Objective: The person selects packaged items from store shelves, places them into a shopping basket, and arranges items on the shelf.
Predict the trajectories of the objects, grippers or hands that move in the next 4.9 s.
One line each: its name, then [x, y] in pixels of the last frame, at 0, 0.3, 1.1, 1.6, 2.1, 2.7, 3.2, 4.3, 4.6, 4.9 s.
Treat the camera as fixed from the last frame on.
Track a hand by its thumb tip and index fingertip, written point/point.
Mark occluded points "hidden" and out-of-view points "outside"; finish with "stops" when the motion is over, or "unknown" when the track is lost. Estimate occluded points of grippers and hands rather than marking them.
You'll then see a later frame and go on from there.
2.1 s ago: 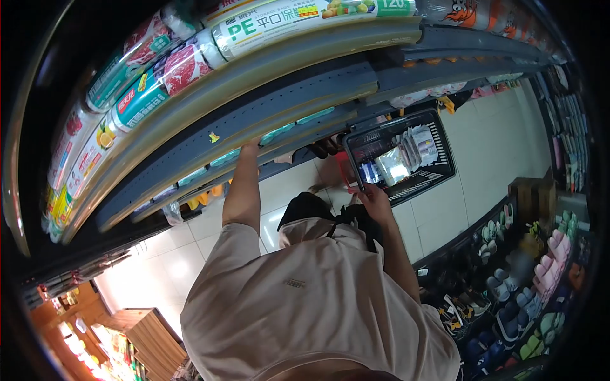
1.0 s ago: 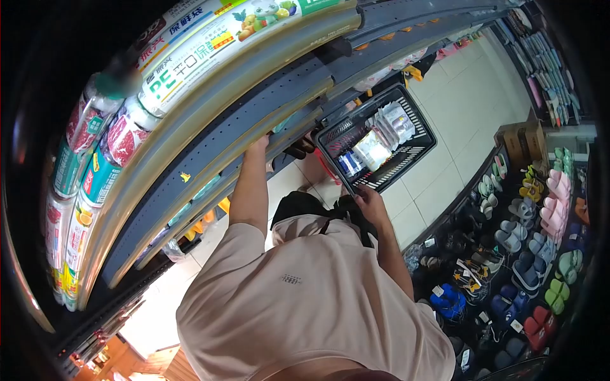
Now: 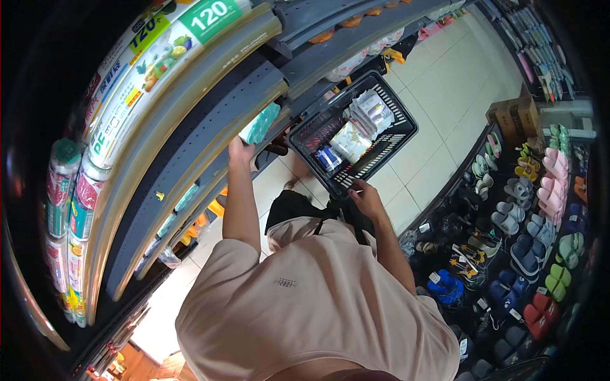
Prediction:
white and green leaf-print roll pack: [259, 125] [296, 138] [359, 144] stops
left hand: [237, 119]/[243, 115] [289, 148]/[290, 140] [359, 149]/[353, 144] [341, 121]/[332, 129] [353, 113]/[340, 118] [340, 151]/[336, 153] [340, 193]/[330, 188] [242, 304]/[237, 299] [240, 304]/[237, 299] [220, 302]/[218, 298]
right hand: [351, 191]/[353, 181] [367, 186]/[369, 176] [393, 153]/[407, 137] [394, 154]/[407, 137] [393, 153]/[407, 136] [397, 158]/[401, 140] [365, 180]/[361, 168] [260, 274]/[253, 259] [232, 248]/[224, 231] [197, 203]/[196, 184]

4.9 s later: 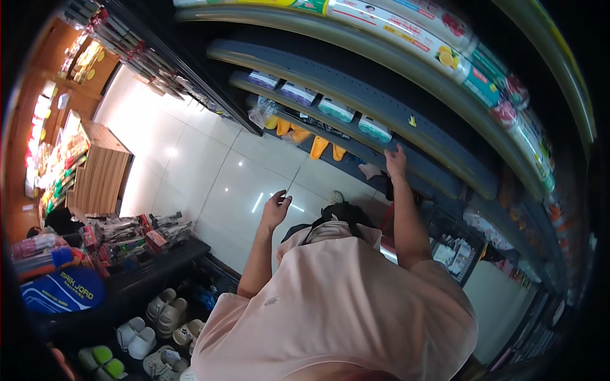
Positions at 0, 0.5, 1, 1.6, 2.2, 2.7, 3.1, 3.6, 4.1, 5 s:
white and green leaf-print roll pack: [375, 130] [369, 129] [341, 144] [273, 147] [250, 133] [288, 133] [321, 182] [372, 244] [411, 294] [462, 245]
white and green leaf-print roll pack: [336, 110] [336, 110] [336, 110] [333, 108] [326, 108] [309, 146] [340, 205] [367, 289] [389, 301] [443, 288]
left hand: [290, 197]/[284, 191] [311, 173]/[304, 168] [321, 153]/[317, 152] [265, 151]/[268, 147] [242, 135]/[246, 131] [287, 143]/[294, 140] [322, 184]/[332, 186] [361, 280]/[374, 258] [390, 295]/[408, 275] [458, 246]/[463, 230]
right hand: [385, 149]/[397, 144] [382, 119]/[385, 121] [353, 153]/[349, 147] [344, 107]/[357, 109] [336, 105]/[340, 109] [308, 162]/[319, 154] [336, 229]/[352, 213] [356, 309]/[379, 290] [389, 313]/[397, 302] [447, 294]/[452, 288]

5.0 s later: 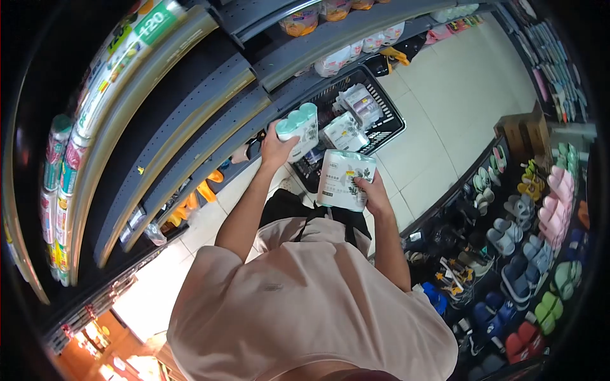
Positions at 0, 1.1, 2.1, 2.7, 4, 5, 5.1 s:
white and green leaf-print roll pack: [299, 132] [325, 116] hidden [315, 119] hidden hidden hidden
white and green leaf-print roll pack: [346, 180] [377, 131] [326, 100] stops
left hand: [297, 140]/[282, 122] [313, 128]/[307, 118] [326, 105]/[318, 101] [325, 135]/[313, 134] [267, 296]/[262, 289] [209, 304]/[208, 298] [199, 300]/[197, 293]
right hand: [354, 182]/[358, 165] [384, 139]/[385, 124] [372, 120]/[369, 117] [373, 132]/[370, 129] [281, 277]/[279, 272] [211, 292]/[213, 287] [199, 288]/[200, 284]

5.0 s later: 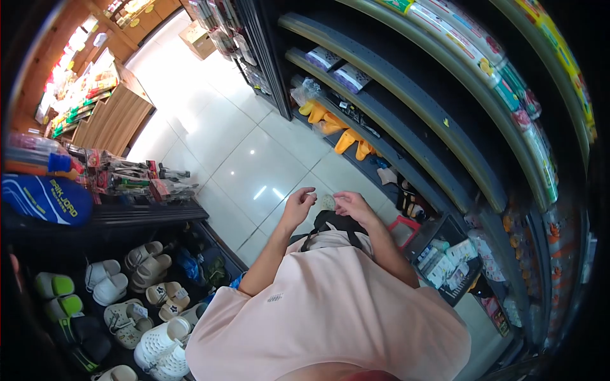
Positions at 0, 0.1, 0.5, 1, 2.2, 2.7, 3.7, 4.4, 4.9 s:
white and purple floral roll pack: [352, 78] [352, 78] [352, 78] [350, 77] [277, 75] [251, 77] [329, 123] [397, 251] [416, 283]
white and purple floral roll pack: [322, 59] [322, 59] [322, 59] [322, 59] [318, 59] [317, 59] [340, 149] [372, 252] [399, 279]
left hand: [313, 195]/[314, 190] [315, 180]/[315, 174] [308, 132]/[309, 129] [283, 97]/[286, 96] [266, 73]/[271, 74] [242, 76]/[245, 77] [327, 124]/[329, 131] [371, 244]/[387, 227] [406, 271]/[416, 261]
right hand: [337, 199]/[334, 197] [337, 182]/[333, 181] [337, 132]/[336, 129] [355, 86]/[366, 89] [329, 57]/[336, 62] [327, 50]/[328, 55] [339, 158]/[349, 154] [369, 269]/[375, 259] [394, 287]/[397, 285]

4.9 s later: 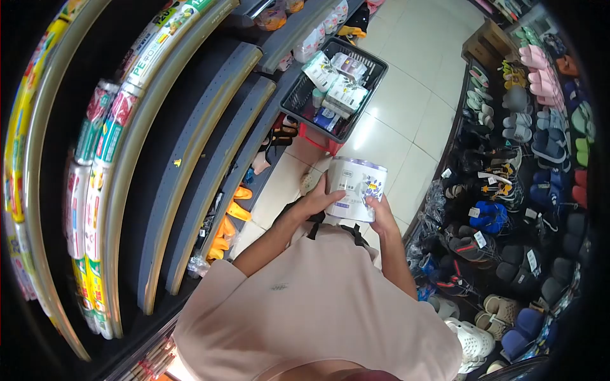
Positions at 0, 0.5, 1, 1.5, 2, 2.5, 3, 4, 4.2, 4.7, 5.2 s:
white and purple floral roll pack: [359, 164] [348, 95] [328, 95] [326, 107] [332, 108] stops
white and purple floral roll pack: [356, 190] [350, 117] [322, 107] [321, 117] stops
left hand: [344, 193]/[334, 169] [319, 140]/[311, 133] [314, 138]/[308, 137] [316, 138]/[307, 138] [334, 115]/[325, 113] [371, 101]/[363, 97] [364, 106]/[357, 102] [334, 116]/[328, 112] [320, 126]/[316, 122] [309, 126]/[303, 125] [339, 113]/[332, 114]
right hand: [365, 198]/[364, 184] [355, 119]/[366, 102] [328, 107]/[330, 81] [329, 117]/[329, 97] [354, 101]/[353, 101] [385, 101]/[387, 103] [378, 99]/[378, 100] [358, 112]/[356, 109] [351, 120]/[349, 116] [349, 104]/[345, 97] [323, 62]/[310, 48]

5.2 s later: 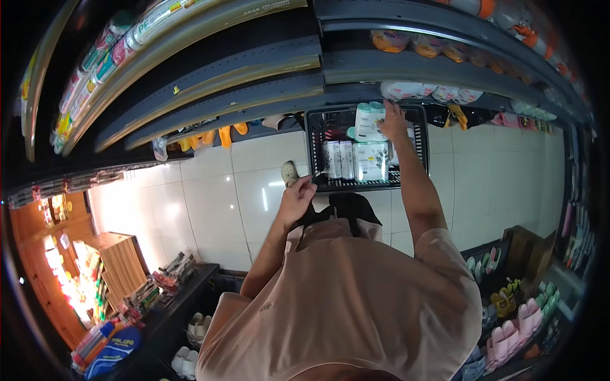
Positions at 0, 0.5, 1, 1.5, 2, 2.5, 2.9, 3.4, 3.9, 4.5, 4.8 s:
white and green leaf-print roll pack: [371, 162] [371, 162] [371, 162] [370, 161] [371, 161] [394, 159] [359, 165] [215, 229] [175, 246] [150, 216] [133, 177]
white and green leaf-print roll pack: [371, 122] [371, 123] [356, 179] [321, 185] [311, 187] [309, 188] [283, 194] [219, 241] [188, 258] [164, 233] [145, 213]
left hand: [313, 188]/[311, 179] [313, 189]/[309, 180] [349, 184]/[337, 160] [323, 180]/[315, 172] [311, 184]/[304, 176] [307, 185]/[300, 178] [273, 197]/[267, 188] [202, 244]/[203, 238] [171, 263]/[172, 257] [145, 234]/[148, 230] [127, 220]/[130, 219]
right hand: [379, 123]/[385, 99] [378, 127]/[382, 107] [368, 172]/[368, 157] [380, 162]/[394, 163] [372, 166]/[388, 158] [396, 162]/[399, 158] [372, 169]/[369, 162] [215, 231]/[218, 225] [170, 246]/[174, 242] [148, 215]/[151, 211] [132, 178]/[136, 174]

